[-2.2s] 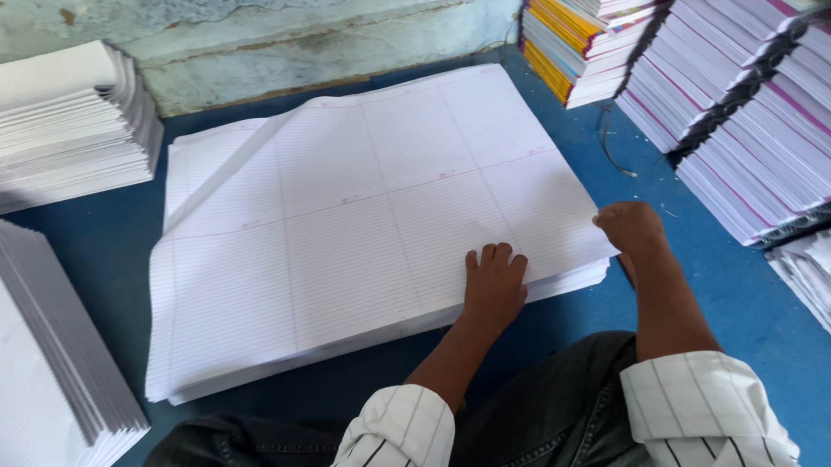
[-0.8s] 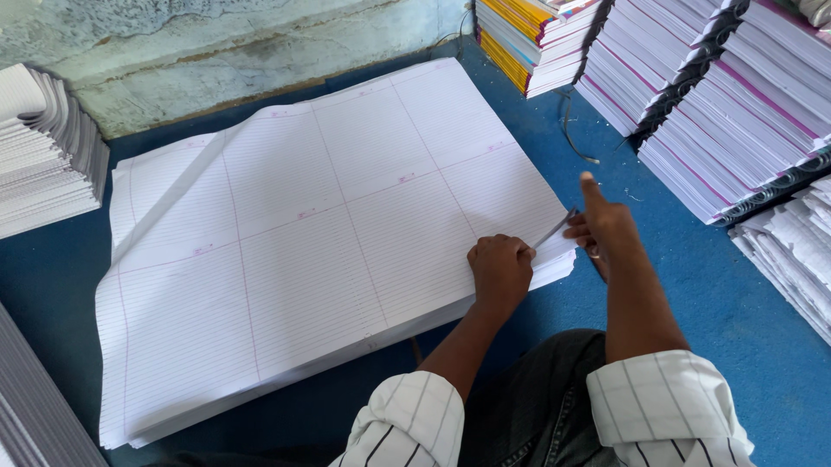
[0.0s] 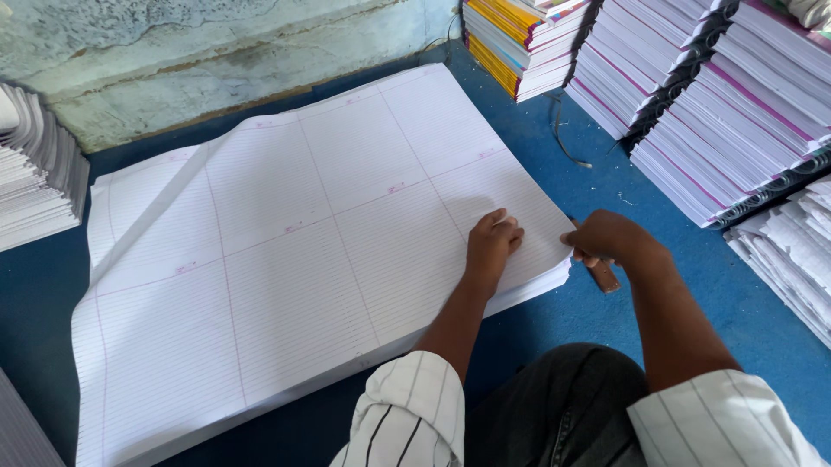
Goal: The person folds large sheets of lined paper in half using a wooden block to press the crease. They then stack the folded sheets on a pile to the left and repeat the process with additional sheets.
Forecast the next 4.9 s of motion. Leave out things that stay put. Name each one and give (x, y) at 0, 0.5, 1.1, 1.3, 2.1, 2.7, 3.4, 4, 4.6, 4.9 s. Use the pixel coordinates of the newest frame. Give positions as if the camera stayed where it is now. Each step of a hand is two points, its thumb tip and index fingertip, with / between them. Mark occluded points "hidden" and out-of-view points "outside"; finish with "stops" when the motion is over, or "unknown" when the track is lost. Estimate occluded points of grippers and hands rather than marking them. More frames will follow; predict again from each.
left hand: (511, 219)/(510, 213) (476, 196)/(483, 200) (447, 175)/(460, 182) (440, 169)/(453, 175) (482, 151)/(452, 161) (481, 154)/(455, 159) (488, 178)/(466, 142) (496, 160)/(479, 160) (488, 164)/(484, 160) (484, 173)/(467, 149)
right hand: (563, 240)/(579, 259) (542, 262)/(554, 268) (552, 271)/(549, 269) (551, 270)/(550, 272) (551, 273)/(552, 275) (539, 275)/(534, 273) (548, 273)/(543, 273) stops

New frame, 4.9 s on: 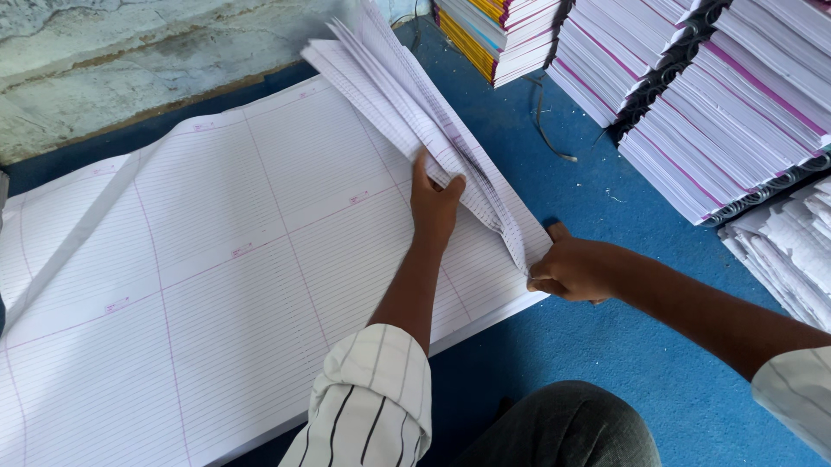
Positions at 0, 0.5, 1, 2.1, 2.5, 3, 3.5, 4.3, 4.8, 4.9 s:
left hand: (461, 180)/(440, 151) (468, 164)/(461, 165) (462, 173)/(465, 176) (448, 161)/(435, 152) (440, 156)/(415, 159) (537, 250)/(548, 267) (450, 298)/(478, 298) (459, 301)/(475, 300) (444, 310)/(465, 309) (419, 323)/(439, 320)
right hand: (537, 293)/(531, 290) (539, 294)/(533, 289) (536, 295)/(533, 292) (486, 165)/(497, 178) (506, 177)/(506, 184) (510, 201)/(506, 175) (529, 198)/(528, 175) (549, 296)/(538, 199) (543, 239)/(545, 213) (544, 239)/(546, 211)

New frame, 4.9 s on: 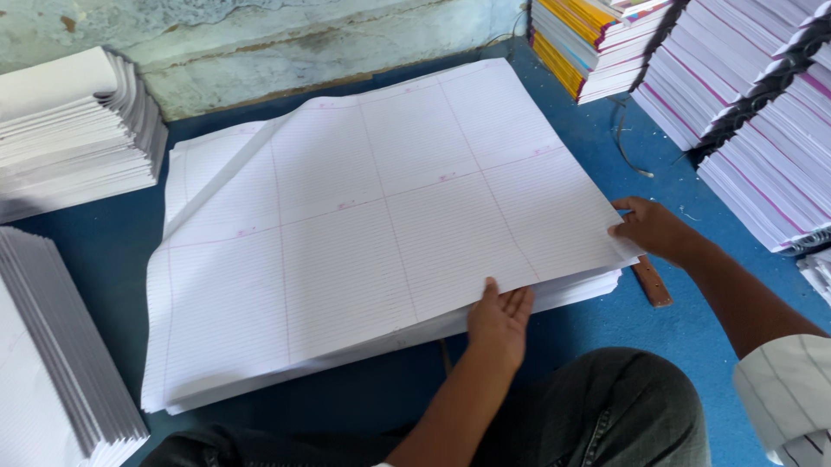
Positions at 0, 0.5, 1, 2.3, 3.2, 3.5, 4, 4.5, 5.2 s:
bunch of large lined paper sheets: (374, 208) (375, 207) (374, 207) (372, 207) (376, 204) (375, 205) (376, 204) (393, 199) (457, 181)
left hand: (489, 280)/(504, 284) (378, 308)/(395, 307) (270, 331)/(284, 324) (134, 319)/(152, 337) (160, 314)/(163, 323) (160, 295)/(162, 297) (153, 285)/(154, 294) (173, 287)/(174, 291) (255, 262)/(254, 268)
right hand: (608, 231)/(612, 209) (603, 231)/(610, 213) (601, 232)/(609, 216) (606, 228)/(616, 218) (587, 199)/(596, 188) (592, 194)/(596, 198) (597, 199)/(606, 209) (612, 188)/(622, 197) (650, 151)/(662, 161)

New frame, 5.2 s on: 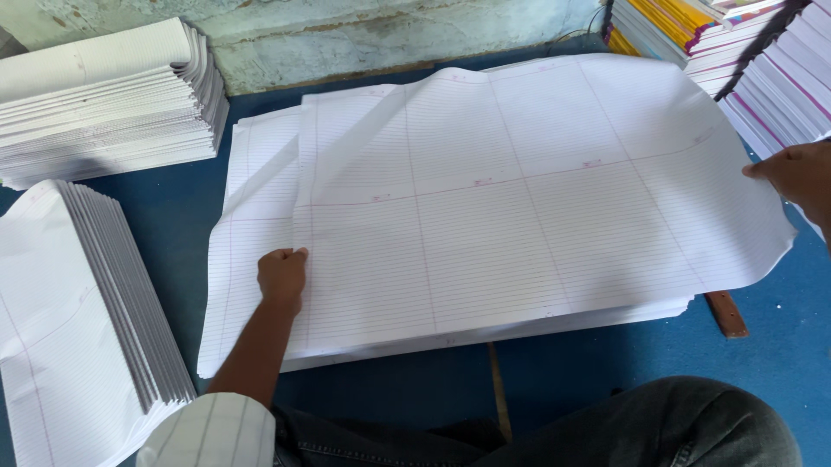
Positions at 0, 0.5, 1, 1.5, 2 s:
bunch of large lined paper sheets: (519, 185) (525, 187) (525, 188) (507, 198) (490, 198)
left hand: (304, 251)/(303, 257) (309, 251)/(307, 258) (319, 254)/(320, 266) (322, 255)/(316, 268) (344, 248)/(348, 239)
right hand: (743, 169)/(756, 181) (690, 185)/(709, 186) (581, 192)/(593, 192) (491, 223)/(504, 225) (435, 234)/(445, 239)

